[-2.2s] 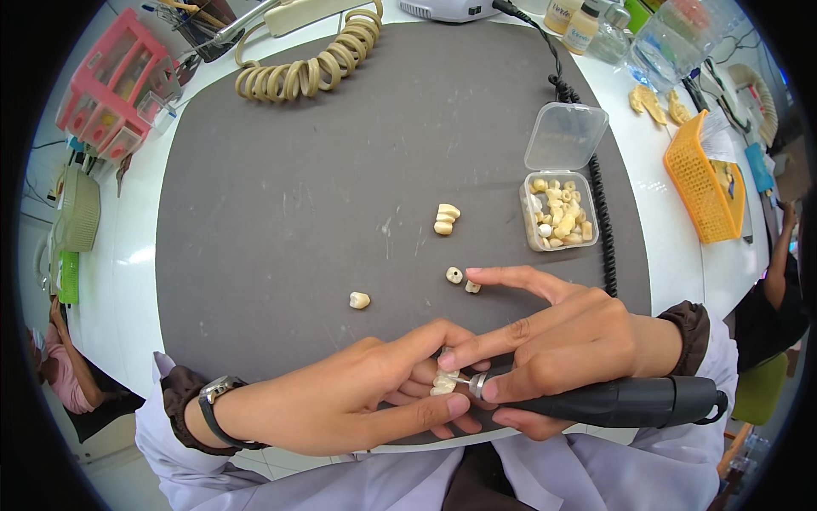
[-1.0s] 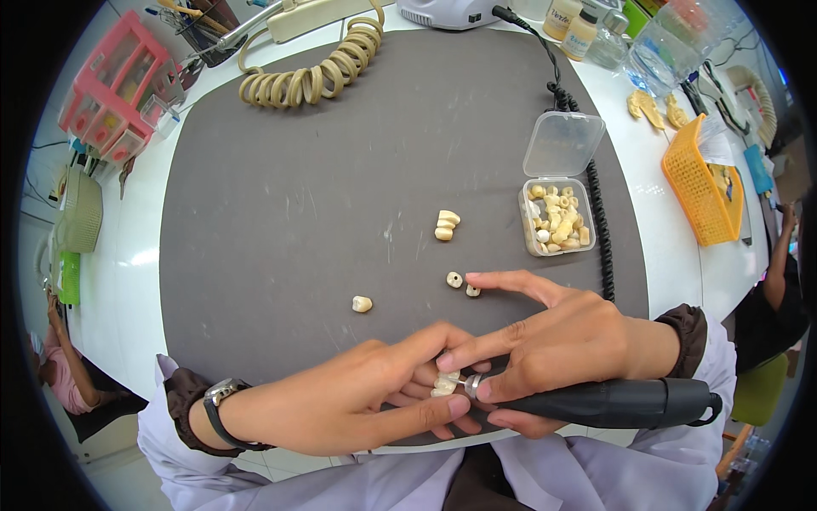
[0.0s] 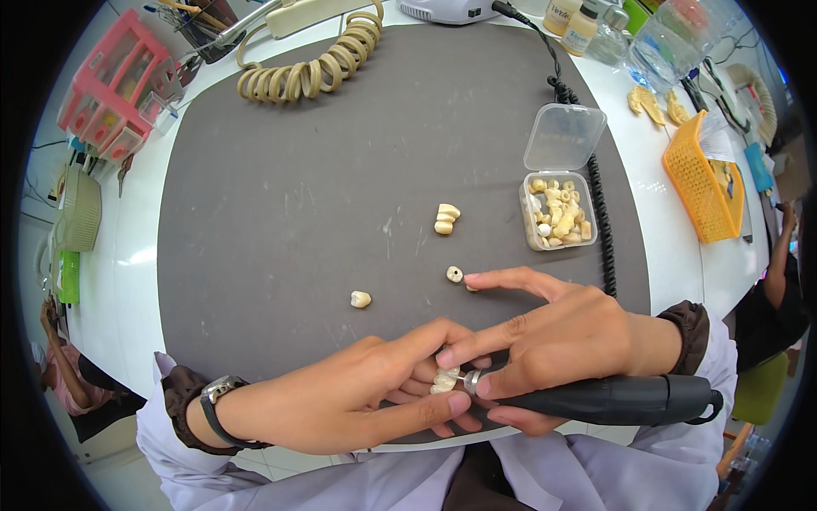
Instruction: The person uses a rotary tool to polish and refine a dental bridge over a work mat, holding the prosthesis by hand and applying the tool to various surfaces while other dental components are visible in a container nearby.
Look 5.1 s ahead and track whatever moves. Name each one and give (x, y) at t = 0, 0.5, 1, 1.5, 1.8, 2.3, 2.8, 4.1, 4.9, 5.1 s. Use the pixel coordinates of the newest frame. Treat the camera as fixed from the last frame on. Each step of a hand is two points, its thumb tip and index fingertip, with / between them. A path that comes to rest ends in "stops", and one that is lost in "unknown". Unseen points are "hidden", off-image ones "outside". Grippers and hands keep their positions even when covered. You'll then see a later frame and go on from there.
black rotary tool: (597, 399) (601, 401) (600, 400) (594, 406) (585, 412) (592, 409) stops

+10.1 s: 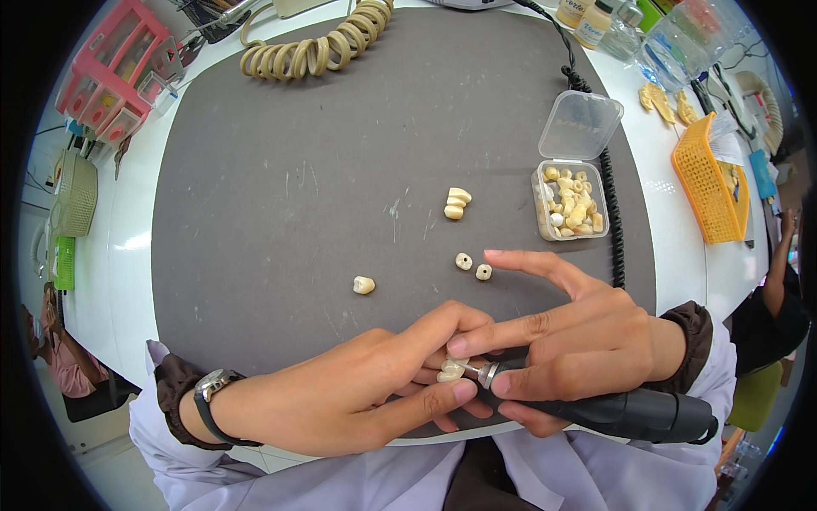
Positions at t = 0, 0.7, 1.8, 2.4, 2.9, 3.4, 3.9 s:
black rotary tool: (603, 408) (599, 408) (631, 360) (624, 355) (604, 394) (600, 406) (605, 404)
left hand: (474, 387)/(485, 347) (474, 383)/(488, 350) (470, 397)/(493, 351) (465, 399)/(487, 348) (469, 395)/(491, 337) (462, 397)/(485, 350) (466, 404)/(483, 354)
right hand: (503, 403)/(506, 398) (492, 399)/(500, 397) (552, 371)/(573, 324) (542, 385)/(546, 337) (511, 391)/(522, 372) (513, 417)/(516, 400) (508, 405)/(513, 402)

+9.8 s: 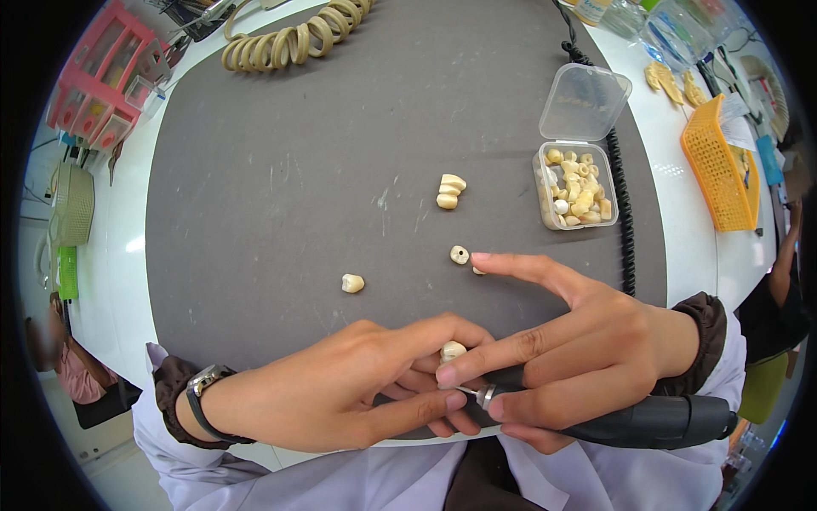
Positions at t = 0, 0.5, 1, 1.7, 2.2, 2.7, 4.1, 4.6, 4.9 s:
black rotary tool: (610, 419) (621, 413) (642, 347) (608, 408) (602, 419) (604, 420) (609, 417) (608, 406) (628, 353)
left hand: (455, 410)/(488, 359) (457, 410)/(491, 358) (456, 400)/(479, 356) (456, 403)/(475, 360) (455, 400)/(473, 361) (455, 399)/(476, 358) (456, 404)/(473, 362) (454, 402)/(477, 359) (451, 390)/(478, 348)
right hand: (505, 409)/(523, 411) (514, 413)/(527, 414) (544, 376)/(578, 318) (501, 412)/(507, 415) (499, 406)/(510, 409) (501, 408)/(512, 412) (503, 414)/(515, 413) (511, 400)/(510, 396) (516, 346)/(543, 294)

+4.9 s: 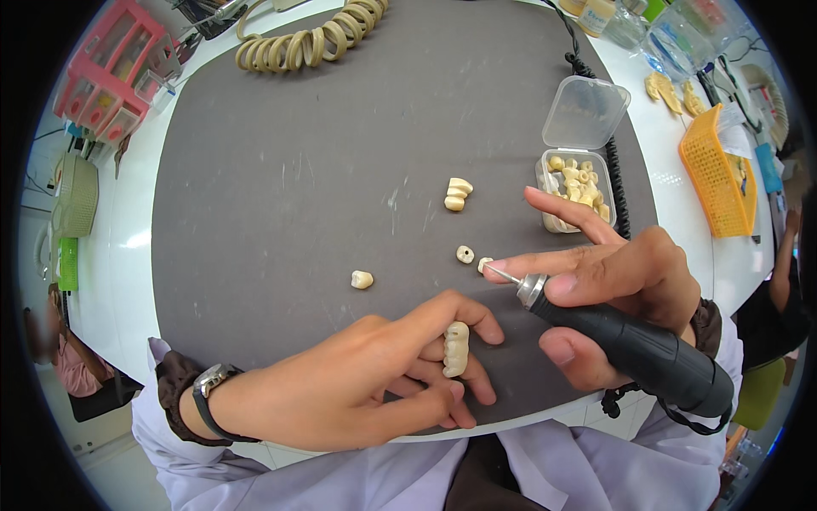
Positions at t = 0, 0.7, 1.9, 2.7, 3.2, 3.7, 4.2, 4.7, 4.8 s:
long ivory dental bridge: (456, 349) (440, 359) (451, 327) (450, 341) (452, 342) (451, 326) (449, 324) (452, 344) (451, 353)
black rotary tool: (628, 345) (620, 355) (610, 374) (606, 376) (606, 377) (606, 381) (616, 382) stops
left hand: (456, 386)/(483, 345) (450, 301)/(473, 366) (467, 339)/(489, 352) (459, 320)/(485, 339) (461, 331)/(477, 339) (454, 310)/(461, 318) (448, 305)/(479, 326) (461, 356)/(474, 366) (459, 374)/(460, 379)
right hand: (521, 341)/(548, 288) (521, 358)/(544, 303) (522, 377)/(535, 351) (517, 377)/(530, 349) (514, 379)/(528, 352) (508, 381)/(525, 358) (518, 383)/(526, 364) (522, 380)/(535, 354) (521, 382)/(537, 354)

